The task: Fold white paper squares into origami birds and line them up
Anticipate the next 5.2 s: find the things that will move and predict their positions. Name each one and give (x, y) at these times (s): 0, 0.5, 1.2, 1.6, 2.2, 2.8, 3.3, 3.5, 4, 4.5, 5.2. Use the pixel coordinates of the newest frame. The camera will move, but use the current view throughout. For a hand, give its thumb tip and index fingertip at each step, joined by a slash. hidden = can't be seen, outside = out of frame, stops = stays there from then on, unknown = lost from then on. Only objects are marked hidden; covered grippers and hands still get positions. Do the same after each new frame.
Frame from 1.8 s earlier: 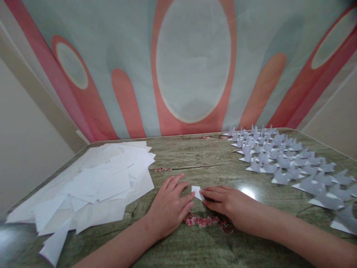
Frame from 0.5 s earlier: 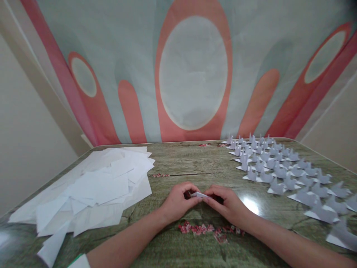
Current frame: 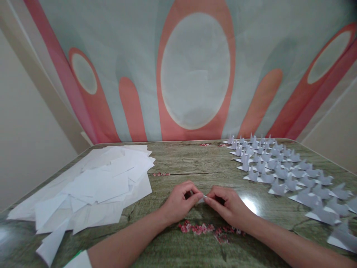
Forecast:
small folded white paper: (203, 197) (201, 194) (202, 191) (204, 193) (205, 196) (203, 198) (198, 202) (198, 202) (202, 194) (203, 190) (203, 190)
left hand: (202, 194)/(201, 200) (205, 197)/(201, 201) (201, 191)/(202, 195) (204, 199)/(202, 196) (204, 196)/(202, 197) (201, 194)/(200, 197) (201, 193)/(199, 193) (204, 196)/(201, 198) (202, 193)/(200, 194) (201, 188)/(196, 191) (199, 190)/(204, 183)
right hand: (207, 199)/(211, 206) (207, 198)/(210, 206) (208, 192)/(210, 202) (203, 195)/(204, 194) (207, 196)/(204, 191) (207, 197)/(205, 195) (204, 200)/(206, 204) (202, 201)/(205, 207) (206, 193)/(207, 198) (209, 188)/(210, 194) (209, 188)/(204, 188)

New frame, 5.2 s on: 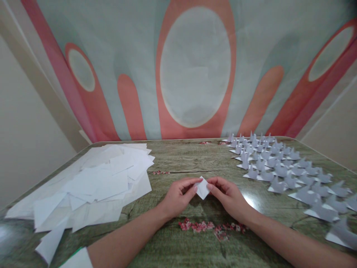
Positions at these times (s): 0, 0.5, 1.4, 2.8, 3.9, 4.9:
left hand: (199, 188)/(204, 181) (197, 188)/(201, 176) (199, 188)/(201, 176) (204, 198)/(204, 180) (205, 199)/(203, 178) (196, 197)/(199, 186)
right hand: (209, 186)/(204, 186) (209, 186)/(202, 177) (209, 188)/(201, 177) (209, 189)/(209, 186) (209, 188)/(207, 186) (209, 196)/(204, 193)

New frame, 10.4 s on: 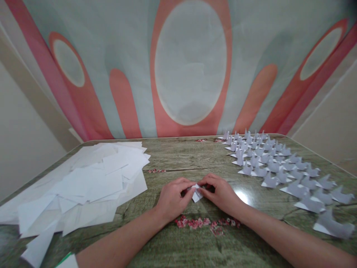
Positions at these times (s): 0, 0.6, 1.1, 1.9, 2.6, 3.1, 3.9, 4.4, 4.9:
left hand: (194, 189)/(199, 186) (195, 196)/(199, 185) (197, 192)/(198, 185) (196, 192)/(199, 186) (195, 192)/(200, 186) (196, 191)/(199, 189) (196, 193)/(199, 192) (196, 196)/(202, 188) (198, 196)/(200, 192)
right hand: (200, 189)/(198, 188) (200, 188)/(197, 187) (200, 187)/(197, 186) (203, 189)/(197, 186) (199, 187)/(198, 187) (200, 187)/(201, 189) (203, 187)/(201, 187) (208, 190)/(201, 189) (207, 191)/(201, 189)

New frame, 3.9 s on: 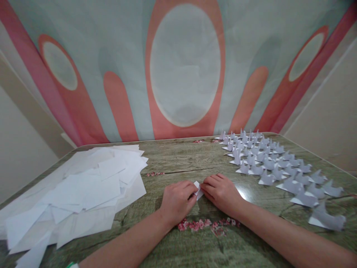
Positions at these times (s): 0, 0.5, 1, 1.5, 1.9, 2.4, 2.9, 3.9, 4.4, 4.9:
left hand: (196, 195)/(199, 194) (196, 198)/(202, 189) (198, 197)/(200, 193) (198, 200)/(199, 197) (190, 199)/(200, 198) (191, 194)/(204, 186) (191, 193)/(200, 174) (186, 197)/(198, 181) (192, 199)/(200, 183) (194, 197)/(199, 184)
right hand: (203, 188)/(201, 188) (208, 191)/(200, 190) (207, 192)/(201, 190) (206, 192)/(201, 190) (205, 194)/(201, 190) (205, 193)/(200, 192) (206, 198)/(199, 194) (208, 192)/(199, 189) (206, 192)/(199, 189) (204, 193)/(198, 189)

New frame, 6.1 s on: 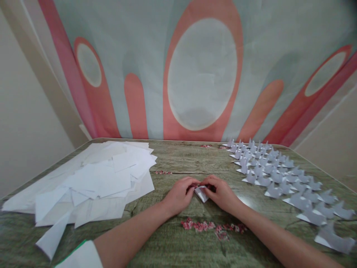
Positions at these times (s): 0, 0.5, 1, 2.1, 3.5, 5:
left hand: (194, 189)/(202, 187) (197, 189)/(202, 187) (198, 190)/(200, 187) (202, 191)/(203, 189) (203, 190)/(206, 189) (200, 192)/(197, 192)
right hand: (205, 188)/(200, 188) (206, 190)/(200, 189) (205, 189)/(200, 189) (206, 190)/(202, 189) (206, 189)/(204, 190) (215, 195)/(203, 192)

